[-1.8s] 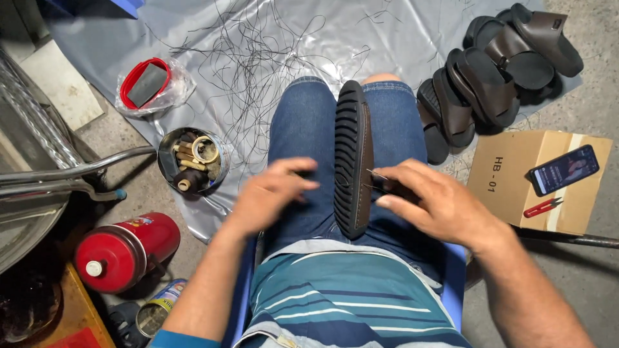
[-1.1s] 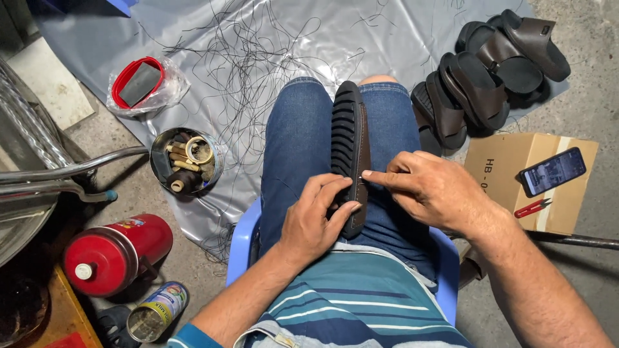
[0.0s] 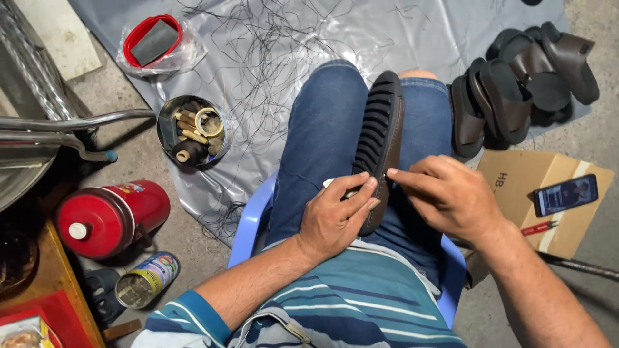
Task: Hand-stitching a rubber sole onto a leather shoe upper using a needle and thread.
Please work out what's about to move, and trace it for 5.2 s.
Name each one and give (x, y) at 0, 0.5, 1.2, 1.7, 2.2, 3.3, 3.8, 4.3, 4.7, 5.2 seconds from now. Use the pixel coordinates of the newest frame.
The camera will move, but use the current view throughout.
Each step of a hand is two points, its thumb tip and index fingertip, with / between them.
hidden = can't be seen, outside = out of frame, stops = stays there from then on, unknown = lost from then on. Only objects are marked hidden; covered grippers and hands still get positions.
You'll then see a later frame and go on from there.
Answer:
stitching awl needle: (387, 175) (382, 173) (384, 173) (385, 172) hidden hidden (428, 176) (433, 182) (406, 176) (399, 170)
black stitching thread: hidden (371, 179) (374, 173) (376, 168) (419, 174) (405, 182) (392, 180) (378, 178) (368, 177) hidden
left hand: (376, 200)/(378, 180) (357, 196)/(362, 184) (371, 188)/(395, 158) (368, 182)/(384, 143) (397, 197)/(404, 154) (375, 200)/(382, 195) (367, 222)/(383, 228) (359, 180)/(378, 161) (317, 145)/(312, 129) (386, 194)/(384, 170)
right hand: (407, 184)/(391, 175) (396, 185)/(392, 170) (400, 187)/(393, 175) (401, 187)/(392, 173) (468, 195)/(438, 160) (518, 141)/(517, 140) (410, 168)/(406, 166) (413, 176)/(407, 167) (430, 184)/(409, 169) (425, 181)/(403, 169)

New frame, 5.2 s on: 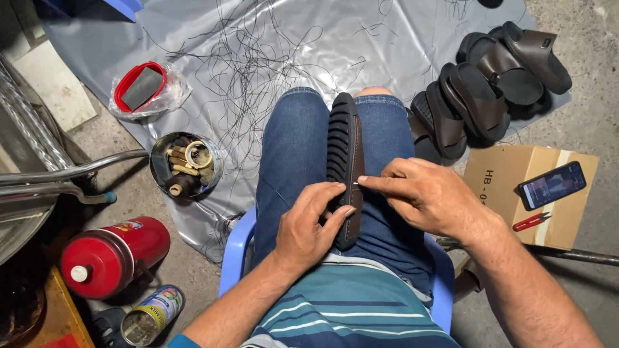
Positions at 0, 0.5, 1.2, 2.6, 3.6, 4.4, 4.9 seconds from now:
stitching awl needle: (362, 184) (361, 184) (352, 179) (383, 193) (392, 192) (389, 184) (362, 179)
black stitching thread: hidden hidden (313, 193) (356, 190) (348, 187) (335, 192) hidden
left hand: (351, 209)/(344, 186) (349, 207)/(348, 188) (297, 201)/(301, 196) (350, 189)/(354, 182) (320, 201)/(327, 192) (303, 188)/(317, 179) (348, 202)/(341, 174)
right hand: (387, 192)/(365, 183) (384, 193)/(361, 183) (366, 187)/(359, 182) (367, 189)/(362, 184) (376, 188)/(372, 181) (380, 193)/(370, 175) (391, 190)/(362, 174)

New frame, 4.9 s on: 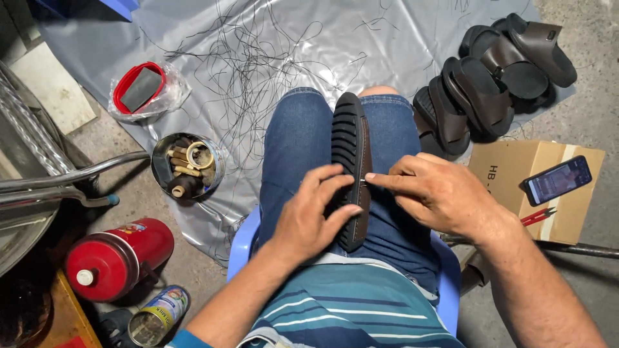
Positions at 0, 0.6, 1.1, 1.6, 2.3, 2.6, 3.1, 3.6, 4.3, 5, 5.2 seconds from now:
brown sandal with black ribbed sole: (351, 170) (353, 169) (350, 168) (349, 167) (350, 167) (351, 171) (354, 166) (361, 176) (364, 192) (352, 190) (352, 181)
stitching awl needle: (368, 181) (370, 179) hidden hidden (360, 183) (362, 183) (380, 190) (399, 198) (397, 194) (395, 190) (397, 188)
black stitching thread: hidden hidden hidden hidden (342, 185) (350, 181) (394, 185) (368, 195) (387, 208) (331, 199) hidden
left hand: (355, 206)/(347, 177) (358, 207)/(352, 184) (356, 208)/(354, 187) (355, 209)/(353, 188) (332, 213)/(341, 212) (339, 186)/(341, 172) (376, 203)/(375, 167) (357, 202)/(361, 196) (350, 225)/(364, 209) (342, 239)/(347, 194) (349, 216)/(345, 181)
right hand: (398, 192)/(369, 176) (396, 194)/(368, 176) (381, 189)/(366, 181) (385, 192)/(368, 182) (384, 196)/(369, 181) (379, 198)/(368, 180) (445, 198)/(410, 171) (381, 197)/(383, 200) (466, 184)/(467, 160) (373, 181)/(369, 177) (372, 182)/(369, 178)

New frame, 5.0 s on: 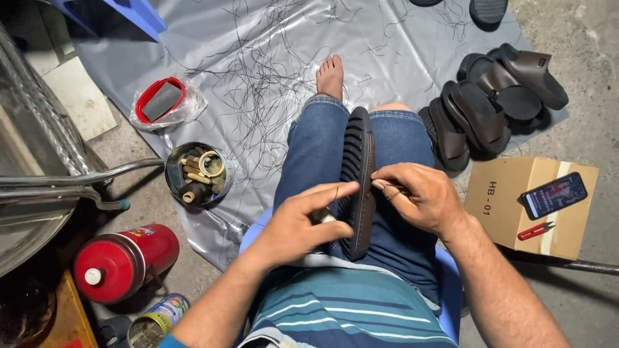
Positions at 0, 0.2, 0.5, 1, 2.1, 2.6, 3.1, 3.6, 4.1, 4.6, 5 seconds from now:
stitching awl needle: (397, 188) (398, 186) (394, 190) (375, 189) (371, 187) (367, 186) (363, 185) (382, 191) (403, 198) (407, 197) (409, 196)
black stitching thread: (339, 193) hidden hidden hidden hidden (344, 202) (351, 183) (397, 185) (376, 194) (397, 179) hidden
left hand: (347, 228)/(353, 188) (354, 213)/(351, 181) (328, 203)/(342, 184) (342, 203)/(336, 179) (359, 211)/(357, 191) (331, 206)/(334, 200) (344, 190)/(350, 170) (365, 208)/(378, 175) (369, 198)/(372, 193) (356, 219)/(361, 214) (348, 219)/(357, 215)
right hand: (377, 180)/(373, 176) (376, 180)/(373, 176) (376, 190)/(371, 184) (403, 203)/(374, 185) (393, 200)/(370, 184) (381, 198)/(368, 187) (383, 201)/(371, 189) (457, 207)/(420, 175) (386, 203)/(378, 197) (452, 161)/(449, 158) (388, 188)/(383, 183)

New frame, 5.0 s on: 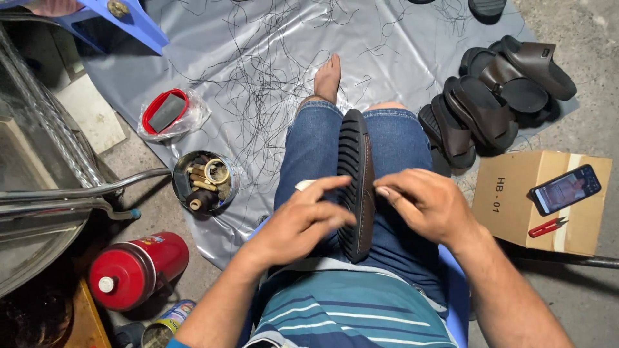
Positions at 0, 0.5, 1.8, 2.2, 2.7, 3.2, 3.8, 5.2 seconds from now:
brown sandal with black ribbed sole: (355, 184) (354, 184) outside outside outside outside outside (353, 151)
stitching awl needle: (400, 196) (398, 197) (213, 255) (195, 213) (214, 185) (249, 166) (282, 173) (376, 180)
black stitching thread: hidden hidden hidden (158, 278) (172, 230) (166, 255) (275, 133) hidden
left hand: (337, 221)/(346, 217) (344, 201)/(358, 177) outside (100, 301)/(76, 229) (168, 258)/(162, 249) (106, 325)/(92, 338) (175, 305)/(172, 292) (360, 205)/(352, 182)
right hand: (379, 189)/(374, 184) (376, 187)/(371, 183) (189, 278)/(161, 241) (166, 230)/(178, 237) (181, 202)/(188, 200) (218, 173)/(221, 180) (229, 100)/(223, 70) (405, 200)/(376, 175)

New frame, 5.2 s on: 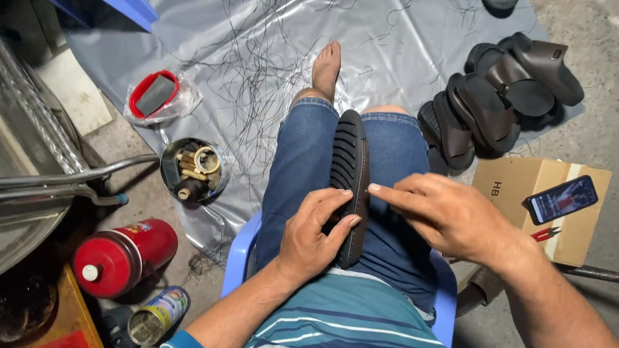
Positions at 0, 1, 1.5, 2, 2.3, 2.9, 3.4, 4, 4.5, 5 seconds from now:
brown sandal with black ribbed sole: (350, 184) (347, 186) (323, 174) (316, 179) (324, 180) (337, 179) (349, 178) stops
stitching awl needle: (373, 191) (368, 190) (357, 185) (351, 187) (352, 187) (383, 193) (410, 198) (530, 175) (401, 180) (400, 187)
black stitching thread: hidden hidden hidden hidden (340, 184) (388, 189) (374, 190) (375, 198) (356, 202) (338, 206)
left hand: (355, 217)/(348, 193) (353, 216)/(352, 197) (357, 215)/(355, 196) (317, 211)/(327, 209) (334, 195)/(332, 181) (348, 204)/(366, 171) (365, 197)/(369, 189) (344, 222)/(354, 208) (321, 239)/(339, 227) (294, 187)/(313, 170)
right hand: (403, 214)/(374, 187) (392, 209)/(368, 186) (373, 195)/(367, 186) (372, 204)/(361, 188) (371, 206)/(362, 186) (451, 211)/(414, 176) (380, 198)/(374, 190) (524, 137)/(520, 150) (380, 181)/(376, 177) (393, 205)/(377, 171)

